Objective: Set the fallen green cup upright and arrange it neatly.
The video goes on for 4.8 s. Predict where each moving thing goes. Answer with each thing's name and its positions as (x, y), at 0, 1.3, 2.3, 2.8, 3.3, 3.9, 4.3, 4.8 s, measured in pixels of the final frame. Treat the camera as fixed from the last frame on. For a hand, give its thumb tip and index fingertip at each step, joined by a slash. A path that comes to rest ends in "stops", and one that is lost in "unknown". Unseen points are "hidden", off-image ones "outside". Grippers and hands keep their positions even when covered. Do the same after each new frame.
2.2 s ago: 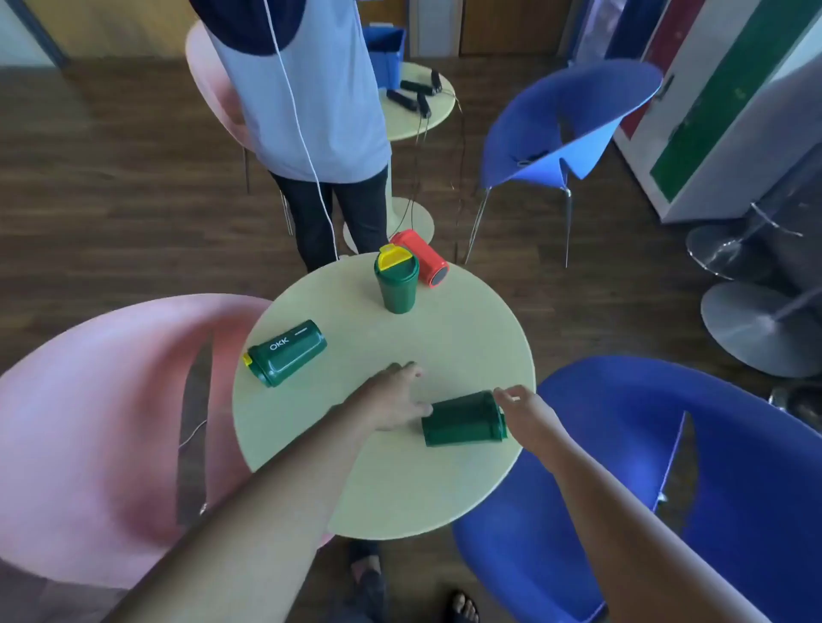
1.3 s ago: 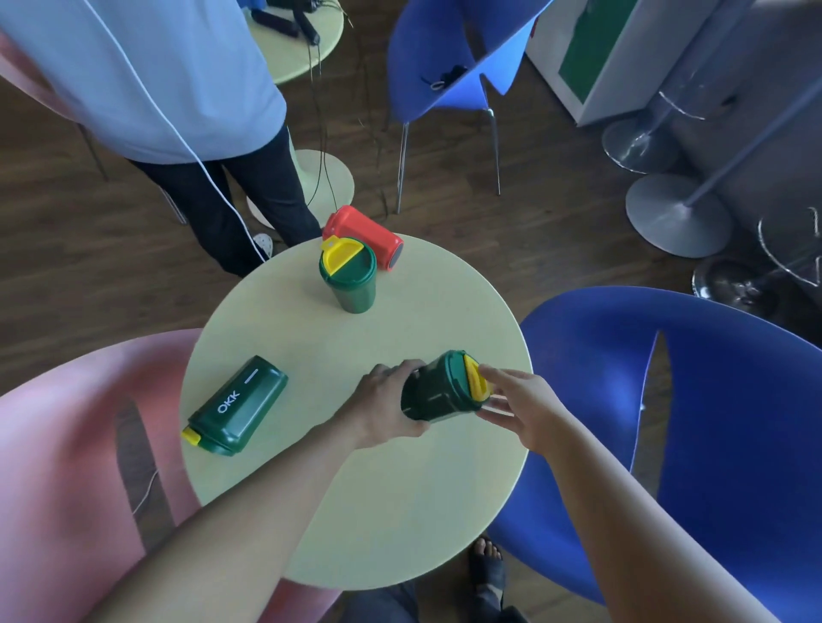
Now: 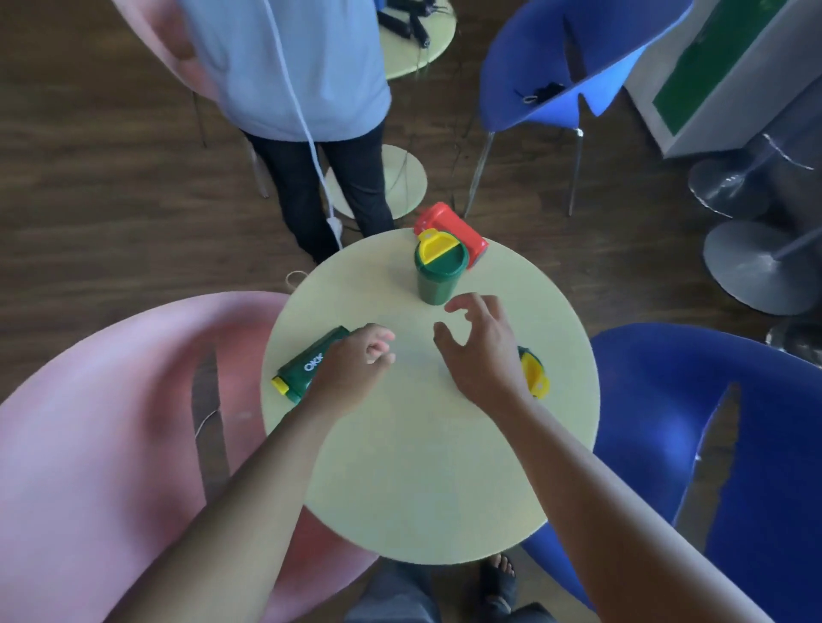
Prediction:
green cup with yellow lid flap: (530, 374) (530, 374) (523, 377) (518, 377) stops
green cup with yellow lid flap: (308, 366) (364, 375) (449, 381) stops
red cup with white lid flap: (455, 230) (455, 230) (455, 230) (455, 230) (455, 230) (455, 230) (458, 235) (507, 214)
left hand: (388, 357)/(391, 338) (369, 385)/(355, 356) (468, 374)/(432, 391) (466, 366)/(428, 389) (421, 288)/(397, 294) (421, 200)/(413, 204) (424, 199)/(430, 222) (509, 184)/(485, 178)
right hand: (438, 327)/(446, 310) (387, 375)/(388, 349) (538, 368)/(537, 352) (538, 365)/(535, 353) (527, 297)/(524, 302) (494, 236)/(496, 237) (497, 226)/(480, 241) (540, 223)/(527, 238)

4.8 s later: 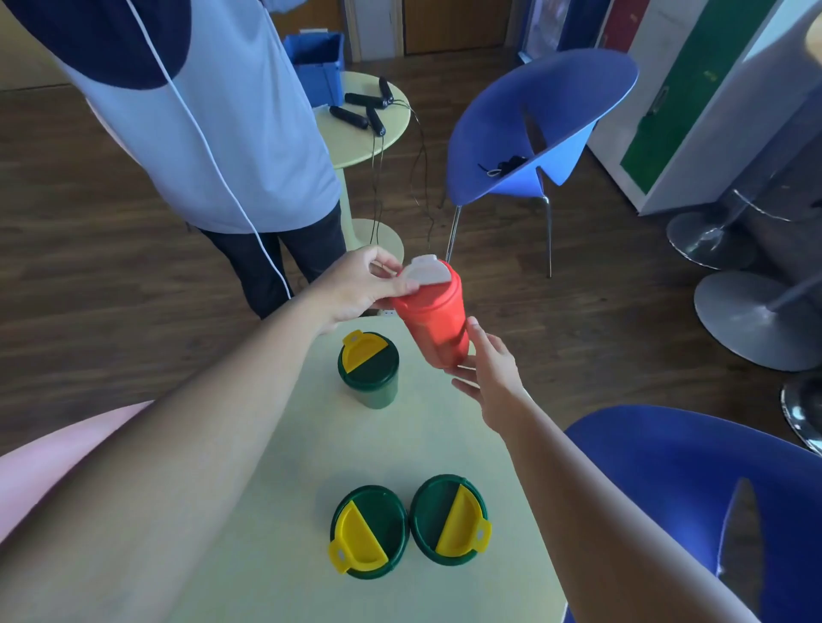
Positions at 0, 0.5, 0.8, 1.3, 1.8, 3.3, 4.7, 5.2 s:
green cup with yellow lid flap: (369, 369) (369, 369) (369, 369) (369, 369) (372, 371) (365, 450) stops
red cup with white lid flap: (433, 312) (462, 411) (444, 437) (432, 435) stops
left hand: (422, 286)/(403, 277) (456, 410)/(472, 380) (438, 430)/(458, 402) (429, 427)/(450, 399) (372, 359)/(354, 337) (363, 448)/(341, 420) (364, 525)/(334, 516) (352, 534)/(309, 470)
right hand: (470, 322)/(460, 336) (500, 403)/(470, 416) (477, 415)/(456, 424) (460, 433)/(458, 434) (455, 434)/(457, 430) (446, 500)/(462, 497) (455, 497)/(471, 493) (477, 499)/(488, 474)

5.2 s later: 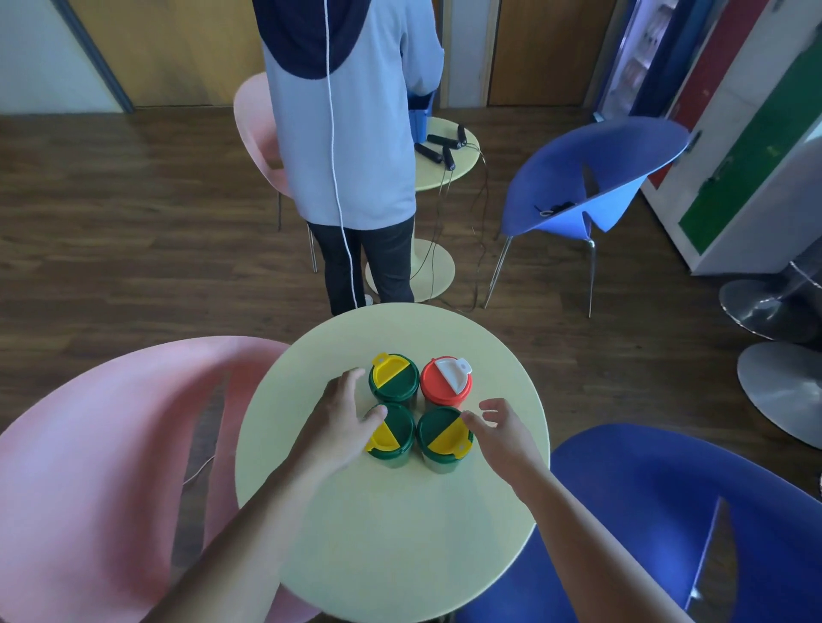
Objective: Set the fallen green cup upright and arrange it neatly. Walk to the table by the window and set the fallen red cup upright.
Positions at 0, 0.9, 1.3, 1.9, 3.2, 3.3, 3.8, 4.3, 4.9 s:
left hand: (382, 404)/(361, 366) (574, 533)/(589, 450) outside unknown
right hand: (467, 408)/(480, 403) (658, 605)/(700, 554) outside unknown

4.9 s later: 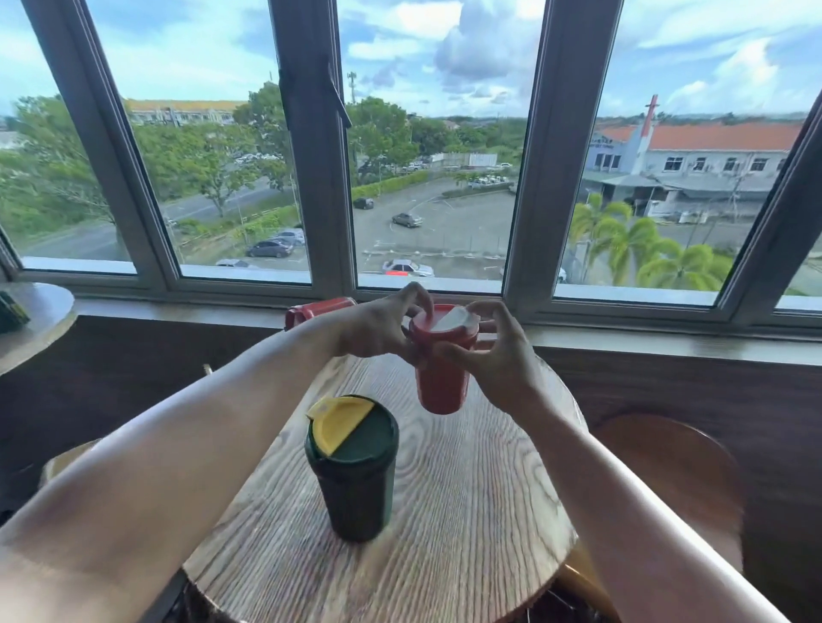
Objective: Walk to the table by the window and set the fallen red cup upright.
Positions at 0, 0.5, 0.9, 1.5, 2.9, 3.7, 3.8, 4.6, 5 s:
red cup with white lid flap: (443, 358) (441, 378) stops
green cup with yellow lid flap: (353, 466) (353, 466) (353, 466) (351, 465) (377, 384) stops
red cup with white lid flap: (319, 311) (319, 311) (319, 311) (319, 311) (319, 311) (324, 322) (325, 322) (342, 298) (389, 322)
left hand: (425, 368)/(429, 316) (416, 386)/(435, 323) (398, 358)/(402, 305) (310, 481)/(368, 408) (397, 353)/(352, 319) (311, 317)/(286, 290) (316, 325)/(290, 296) (345, 286)/(334, 263) (398, 311)/(396, 283)
right hand: (435, 351)/(464, 314) (431, 377)/(466, 334) (467, 334)/(480, 326) (382, 457)/(376, 414) (459, 349)/(459, 348) (345, 273)/(348, 282) (345, 286)/(347, 289) (339, 262)/(343, 283) (396, 283)/(398, 303)

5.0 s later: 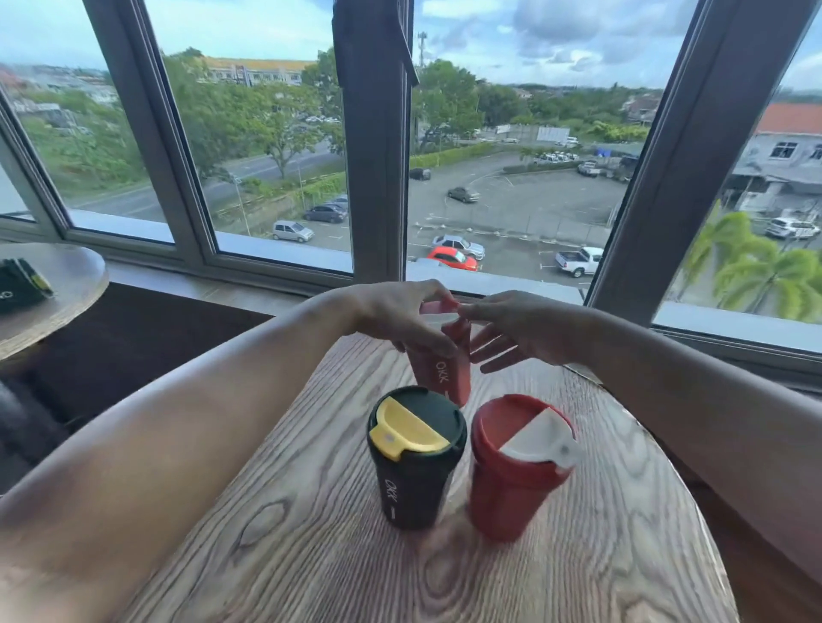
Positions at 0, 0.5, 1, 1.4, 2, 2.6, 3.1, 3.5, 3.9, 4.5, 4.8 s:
red cup with white lid flap: (518, 465) (518, 465) (518, 465) (518, 465) (518, 465) (514, 467) (508, 465) (505, 462) (503, 464) (502, 476) (502, 476)
red cup with white lid flap: (441, 356) (451, 359) (439, 357) (443, 366) (463, 380) (477, 393) stops
left hand: (456, 354)/(456, 308) (438, 351)/(442, 312) (428, 329)/(423, 327) (430, 339)/(429, 340) (446, 346)/(446, 352) (435, 396)/(420, 370) (419, 469)/(404, 375) (413, 475)/(413, 384) (413, 467)/(414, 379) (406, 400)/(399, 353) (373, 352)/(362, 313)
right hand: (457, 313)/(455, 337) (477, 335)/(475, 354) (451, 339)/(456, 327) (464, 349)/(469, 346) (490, 364)/(490, 360) (524, 437)/(529, 405) (523, 499)/(516, 431) (537, 505)/(533, 426) (533, 499)/(528, 426) (546, 455)/(530, 399) (493, 400)/(490, 354)

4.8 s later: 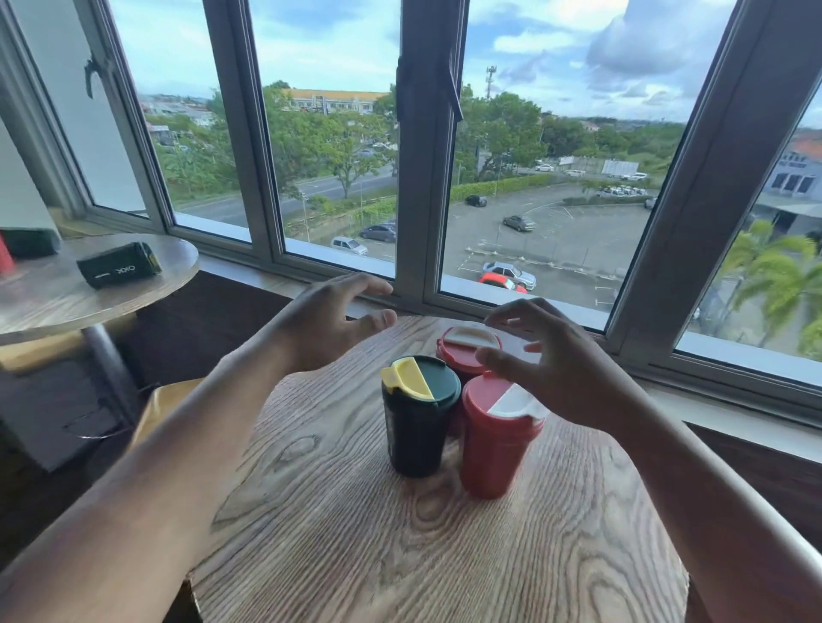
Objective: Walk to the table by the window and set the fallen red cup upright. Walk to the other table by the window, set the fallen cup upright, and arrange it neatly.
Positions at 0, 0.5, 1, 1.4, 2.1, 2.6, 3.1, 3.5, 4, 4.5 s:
green cup with yellow lid flap: (118, 265) (118, 265) (118, 265) (118, 265) (118, 265) (121, 260) (71, 237) (53, 243) (43, 240) (21, 233)
left hand: (392, 313)/(388, 288) (192, 309)/(200, 279) outside outside (43, 258)/(48, 244) (106, 265)/(122, 252) (69, 263)/(93, 243) (59, 269)/(80, 244) (52, 269)/(67, 235) outside/(2, 204)
right hand: (473, 351)/(478, 323) (220, 321)/(240, 292) (3, 325)/(31, 308) outside (97, 255)/(116, 247) (134, 251)/(153, 255) (70, 233)/(75, 216) (53, 242)/(50, 223) (35, 228)/(49, 218) (18, 205)/(32, 204)

